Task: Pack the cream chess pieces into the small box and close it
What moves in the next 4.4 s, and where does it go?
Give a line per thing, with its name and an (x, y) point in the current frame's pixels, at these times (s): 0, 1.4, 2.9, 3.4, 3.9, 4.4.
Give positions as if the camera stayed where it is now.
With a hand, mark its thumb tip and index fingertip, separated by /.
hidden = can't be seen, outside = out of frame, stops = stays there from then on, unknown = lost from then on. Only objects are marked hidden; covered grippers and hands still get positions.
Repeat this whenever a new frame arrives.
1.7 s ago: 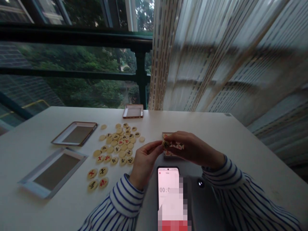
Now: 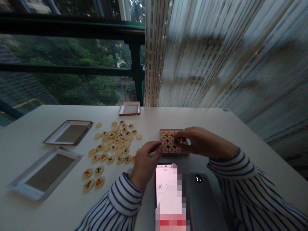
right hand: (179, 145)/(177, 144) (179, 149)/(180, 149) stops

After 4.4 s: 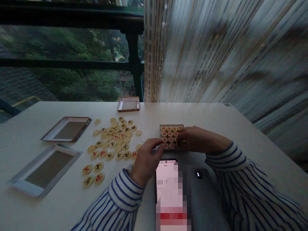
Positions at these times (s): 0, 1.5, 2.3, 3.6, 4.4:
left hand: (163, 146)/(164, 142) (163, 146)/(165, 142) (163, 146)/(164, 142) (163, 149)/(166, 147) (127, 142)/(130, 139)
right hand: (183, 145)/(181, 146) (183, 145)/(181, 146) (189, 132)/(187, 134) (180, 132)/(178, 134) (171, 137)/(168, 138)

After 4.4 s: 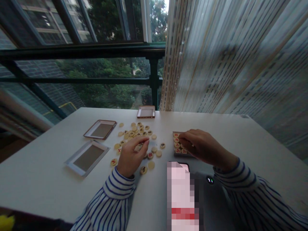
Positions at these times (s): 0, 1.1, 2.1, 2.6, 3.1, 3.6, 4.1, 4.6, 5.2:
cream chess piece with black character: (138, 154) (138, 154) (138, 154) (138, 154) (140, 151) (148, 152) stops
left hand: (147, 142)/(149, 140) (138, 155)/(138, 151) (139, 157)/(138, 153) (138, 156)/(138, 152) (140, 153)/(140, 148) (148, 156)/(148, 150) (150, 157)/(149, 150) (150, 156)/(150, 148) (151, 155)/(147, 149)
right hand: (183, 141)/(181, 143) (154, 152)/(154, 152) (155, 153)/(153, 153) (155, 153)/(153, 153) (155, 153)/(153, 154) (152, 152)/(152, 158) (153, 151)/(153, 158) stops

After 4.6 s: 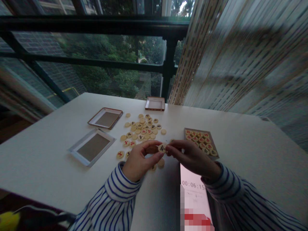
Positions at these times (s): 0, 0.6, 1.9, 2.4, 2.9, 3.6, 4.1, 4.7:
cream chess piece with black character: (162, 148) (160, 148) (173, 146) (189, 138) (203, 128) (201, 129) (200, 132) (200, 135)
left hand: (164, 154)/(162, 145) (164, 152)/(160, 145) (173, 143)/(171, 139) (190, 135)/(188, 132) (205, 125)/(202, 122) (204, 125)/(200, 123) (199, 129)/(200, 127) (198, 133)/(199, 130)
right hand: (167, 148)/(166, 156) (168, 150)/(167, 155) (193, 146)/(190, 148) (204, 141)/(194, 138) (214, 134)/(206, 127) (205, 134)/(201, 127) (203, 137)/(199, 130) (201, 139)/(198, 133)

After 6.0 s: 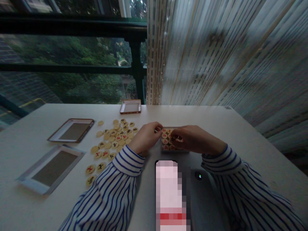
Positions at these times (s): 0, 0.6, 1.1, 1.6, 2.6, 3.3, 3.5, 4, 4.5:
cream chess piece with black character: (173, 138) (173, 141) (172, 142) stops
right hand: (174, 141)/(174, 140) (172, 145)/(172, 143) (171, 147)/(173, 145) (171, 147)/(174, 146) (174, 147)/(175, 147) (174, 147)/(175, 147) (174, 146)/(175, 147) (172, 147)/(175, 148) (171, 147)/(175, 148)

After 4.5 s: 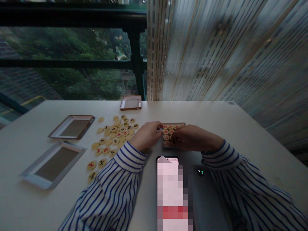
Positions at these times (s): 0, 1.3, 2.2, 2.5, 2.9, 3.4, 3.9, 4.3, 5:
left hand: (163, 130)/(164, 128) (163, 131)/(164, 129) (163, 131)/(164, 128) (162, 131)/(163, 128) (162, 129)/(163, 126) (159, 125)/(160, 122) (155, 117)/(156, 114) (151, 115)/(150, 109) (123, 128)/(123, 126)
right hand: (173, 143)/(176, 144) (176, 143)/(175, 142) (177, 142)/(176, 141) (182, 133)/(180, 136) (179, 130)/(179, 132) (179, 126)/(178, 128) (177, 124)/(175, 124) (178, 120)/(172, 117) (172, 126)/(167, 124)

